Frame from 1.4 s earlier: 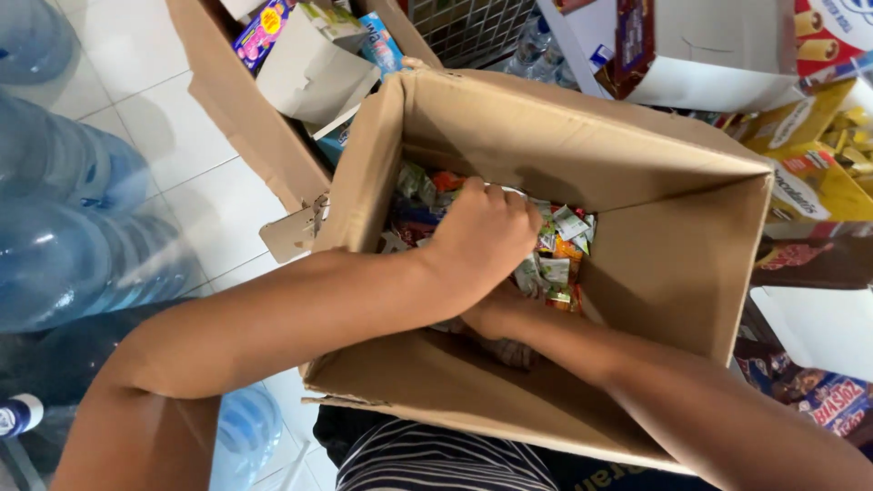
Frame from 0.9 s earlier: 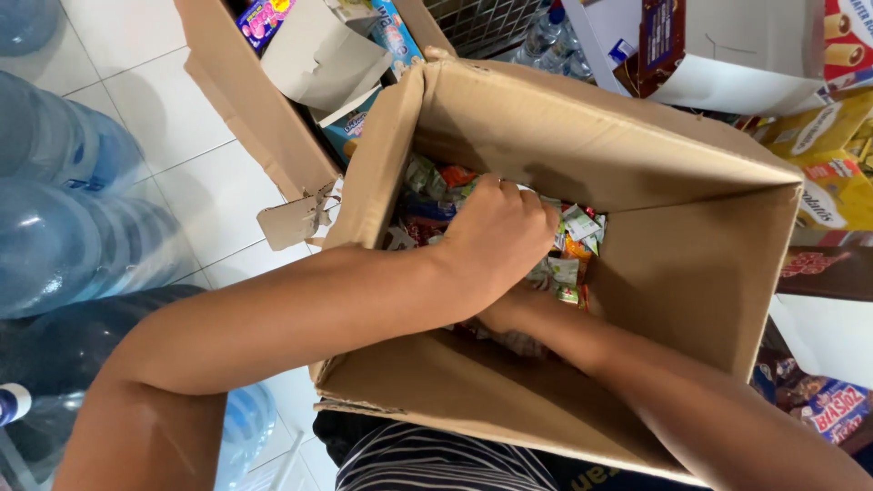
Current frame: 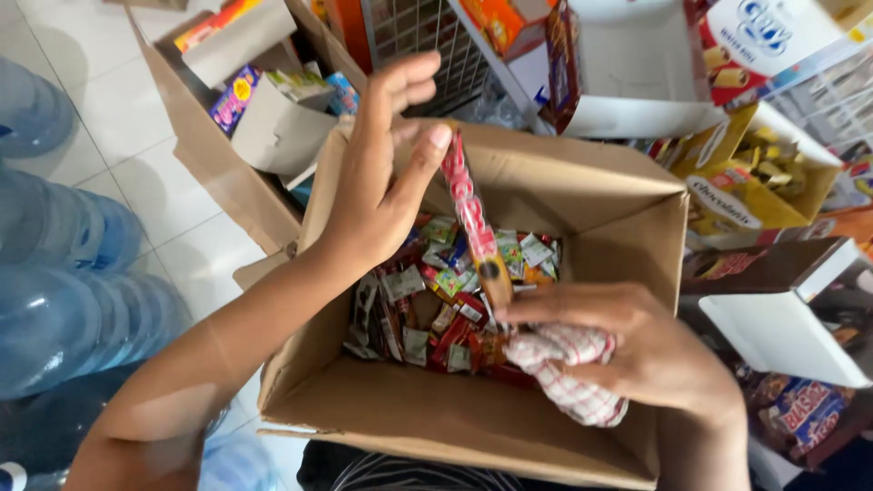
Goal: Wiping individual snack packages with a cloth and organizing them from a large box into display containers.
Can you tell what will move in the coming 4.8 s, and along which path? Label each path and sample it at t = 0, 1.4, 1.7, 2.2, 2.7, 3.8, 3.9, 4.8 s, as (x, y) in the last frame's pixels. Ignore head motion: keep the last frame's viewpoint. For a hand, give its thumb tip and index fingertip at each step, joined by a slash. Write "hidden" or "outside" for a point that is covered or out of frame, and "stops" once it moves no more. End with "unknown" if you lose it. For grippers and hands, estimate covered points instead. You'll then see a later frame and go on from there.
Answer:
red and white checkered cloth: (566, 368) (600, 213) (609, 199) (626, 221) (642, 259) (568, 258) (593, 241) (500, 290)
Big Rolls wafer stick pack: (473, 222) (566, 188) (566, 185) (582, 192) (505, 144) (488, 262) (485, 283) (482, 238)
left hand: (443, 128)/(433, 69) (504, 180)/(538, 156) (492, 164)/(528, 164) (502, 165)/(534, 167) (479, 86)/(479, 71) (504, 228)/(519, 253) (502, 249)/(519, 257) (486, 210)/(501, 226)
right hand: (561, 373)/(507, 311) (596, 220)/(627, 143) (592, 219)/(621, 153) (604, 241)/(629, 183) (615, 276)/(678, 218) (549, 279)/(570, 227) (568, 257)/(591, 214) (512, 293)/(511, 264)

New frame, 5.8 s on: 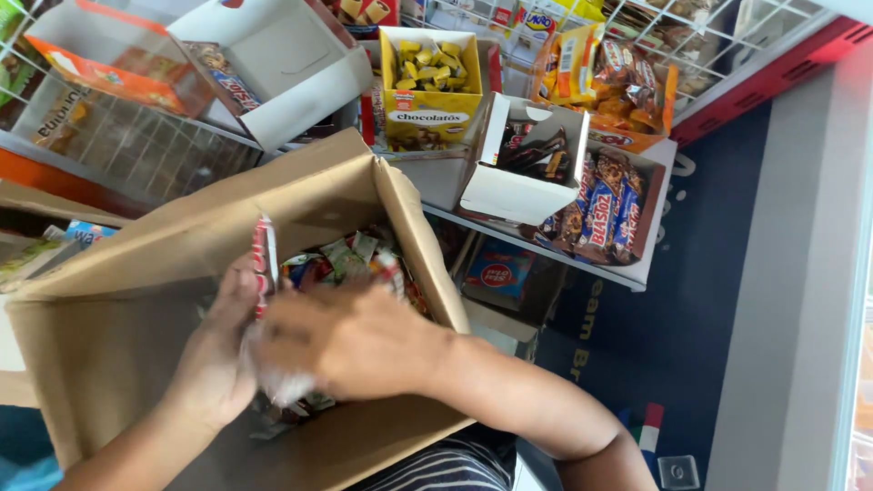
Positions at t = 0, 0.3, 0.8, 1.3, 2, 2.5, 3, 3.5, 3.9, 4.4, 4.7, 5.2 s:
red and white checkered cloth: (281, 376) (298, 341) (301, 332) (422, 326) (431, 364) (448, 402) (425, 396) (439, 403) (451, 410) (417, 480) (446, 484) (431, 477)
large brown cardboard box: (245, 334) (245, 334) (245, 334) (245, 334) (307, 307) (317, 316) (316, 294) (324, 305) (331, 316) (351, 336) (351, 333) (362, 334)
Big Rolls wafer stick pack: (263, 300) (285, 316) (248, 331) (527, 244) (548, 160) (513, 126) (513, 136) hidden hidden hidden hidden hidden
left hand: (249, 281)/(271, 261) (272, 281)/(300, 262) (229, 289)/(269, 290) (513, 263)/(528, 234) (534, 171)/(542, 134) (499, 124)/(516, 104) (488, 118)/(482, 111) (499, 137)/(512, 111) (364, 230)/(368, 183) (436, 238)/(422, 214) (479, 228)/(489, 207) (345, 353)/(355, 351)
right hand: (308, 347)/(272, 333) (315, 351)/(290, 339) (314, 325)/(298, 292) (309, 351)/(279, 313) (356, 413)/(362, 400) (360, 443)/(338, 430) (350, 430)/(355, 419) unknown

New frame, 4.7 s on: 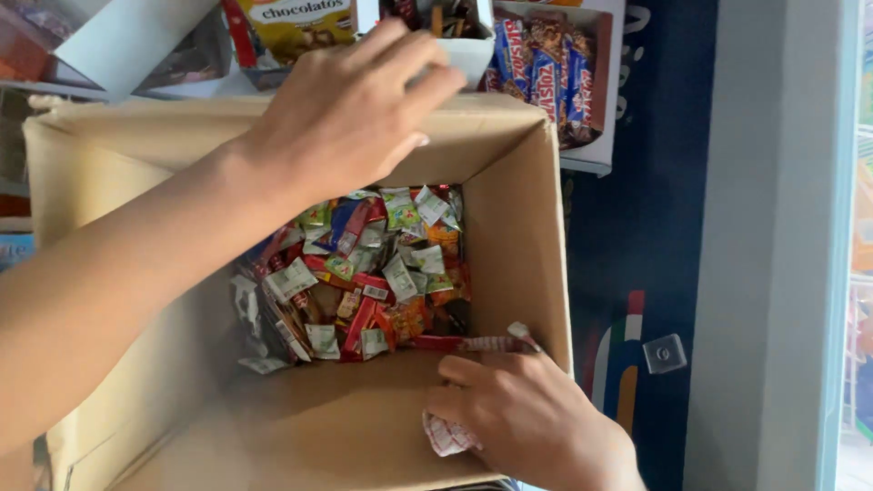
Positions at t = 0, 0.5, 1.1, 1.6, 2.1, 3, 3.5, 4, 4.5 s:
red and white checkered cloth: (450, 426) (435, 421) (421, 425) (664, 304) (503, 213) (454, 255) (418, 299) (411, 302) (405, 311)
large brown cardboard box: (314, 286) (328, 286) (304, 285) (339, 267) stops
Big Rolls wafer stick pack: hidden hidden hidden (470, 229) (461, 196) (468, 187) (438, 192) (424, 196) (409, 187)
left hand: (431, 127)/(438, 96) (329, 312)/(340, 308) (304, 311)/(306, 305) (487, 217)/(492, 201) (462, 159)/(486, 139) (453, 144)/(482, 146) (435, 135)/(468, 135) (419, 126)/(454, 143) (418, 119)/(444, 124)
right hand: (469, 425)/(447, 408) (456, 418)/(433, 403) (437, 433)/(422, 413) (631, 348)/(697, 257) (467, 246)/(473, 206) (470, 266)/(453, 220) (430, 313)/(392, 282) (402, 322)/(397, 278) (428, 321)/(389, 287)

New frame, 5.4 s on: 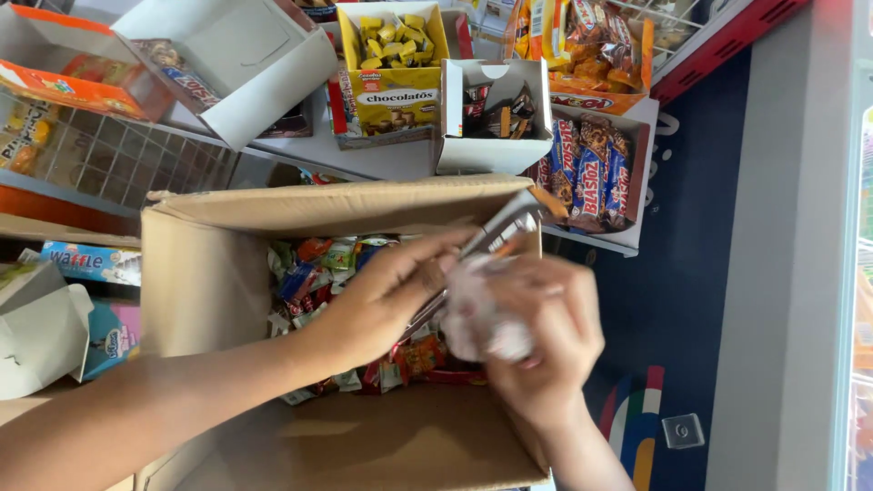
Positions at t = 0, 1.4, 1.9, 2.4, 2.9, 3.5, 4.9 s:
red and white checkered cloth: (480, 314) (416, 376) (436, 346) (438, 347) (436, 349) (438, 349) (456, 268)
Big Rolls wafer stick pack: (464, 270) (507, 74) hidden hidden hidden hidden hidden
left hand: (454, 261)/(478, 241) (520, 50)/(512, 4) (540, 126)/(569, 111) (315, 342)/(329, 343) (312, 352)/(342, 331) (347, 339)/(353, 337) (410, 207)/(434, 219)
right hand: (470, 323)/(476, 297) (424, 385)/(407, 367) (431, 365)/(421, 335) (441, 361)/(428, 319) (455, 364)/(434, 323) (457, 356)/(438, 327) (452, 268)/(446, 241)

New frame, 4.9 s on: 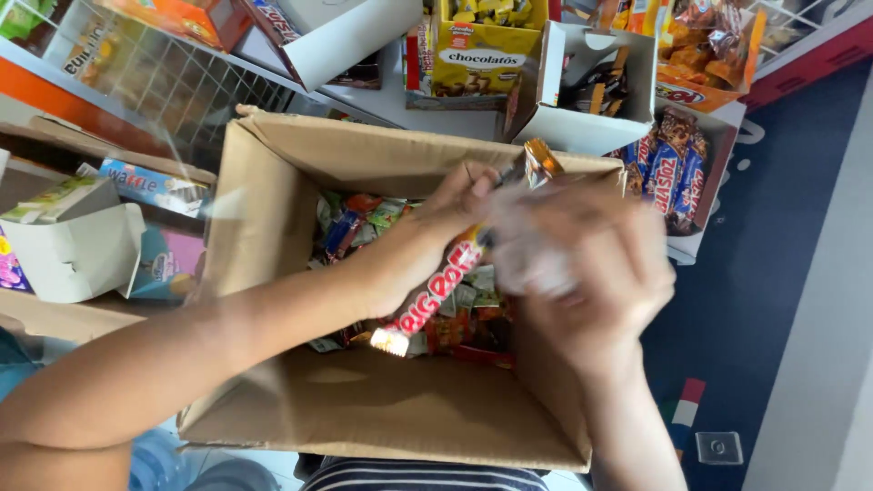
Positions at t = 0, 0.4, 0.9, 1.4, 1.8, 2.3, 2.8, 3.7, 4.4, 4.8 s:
red and white checkered cloth: (525, 252) (416, 347) (418, 359) (428, 349) (505, 275) (540, 246) (540, 248) (445, 321) (423, 378) (427, 366)
Big Rolls wafer stick pack: (461, 259) (442, 227) (432, 224) (441, 242) (451, 273) (447, 286) (448, 288) (413, 263) (417, 228) (591, 43)
left hand: (482, 181)/(499, 198) (440, 159)/(475, 164) (440, 156)/(464, 143) (459, 180)/(469, 178) (476, 202)/(492, 208) (482, 213)/(505, 208) (479, 210)/(508, 220) (430, 170)/(461, 189) (438, 141)/(453, 149) (608, 1)/outside
right hand: (518, 251)/(524, 223) (445, 348)/(422, 331) (442, 357)/(414, 347) (443, 351)/(421, 321) (500, 280)/(505, 242) (528, 243)/(548, 213) (516, 261)/(525, 234) (461, 318)/(455, 281) (440, 376)/(415, 359) (443, 372)/(420, 357)

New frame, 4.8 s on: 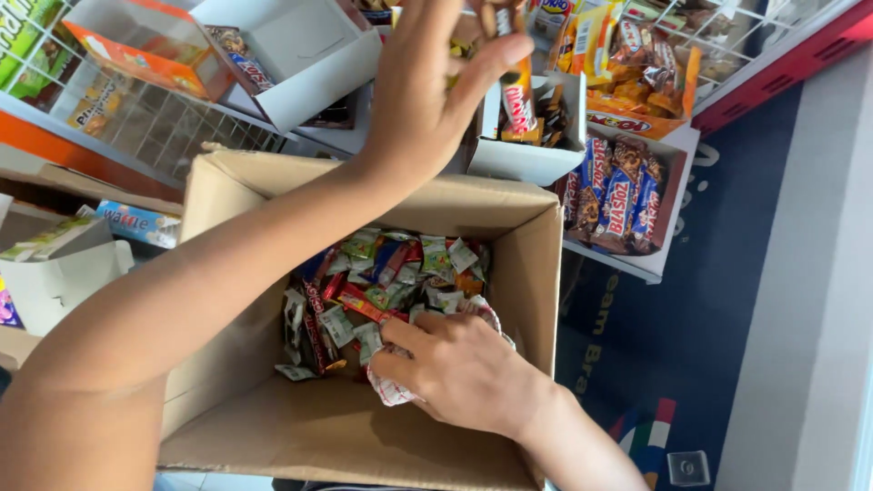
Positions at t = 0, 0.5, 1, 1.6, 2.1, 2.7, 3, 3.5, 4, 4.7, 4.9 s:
red and white checkered cloth: (398, 375) (400, 368) (401, 368) (401, 368) (404, 368) (487, 360) (453, 315) (442, 315) (444, 302) (445, 253) (483, 259)
Big Rolls wafer stick pack: (514, 82) (541, 84) (524, 86) (545, 86) hidden hidden hidden hidden hidden hidden hidden
left hand: (524, 48)/outside (565, 72)/(556, 48) (557, 42)/(536, 22) (548, 48)/(551, 49) (515, 79)/(505, 95) (483, 291)/(475, 282) (378, 332)/(373, 329) (353, 351)/(349, 343) (375, 317)/(392, 313) (369, 168)/(377, 183) (333, 162)/(340, 180)
right hand: (414, 380)/(391, 366) (418, 378)/(397, 363) (415, 376)/(398, 361) (417, 377)/(398, 360) (421, 378)/(402, 359) (468, 316)/(459, 284) (458, 327)/(446, 284) (463, 315)/(449, 297) (466, 309)/(448, 285) (437, 261)/(435, 217) (467, 258)/(478, 222)

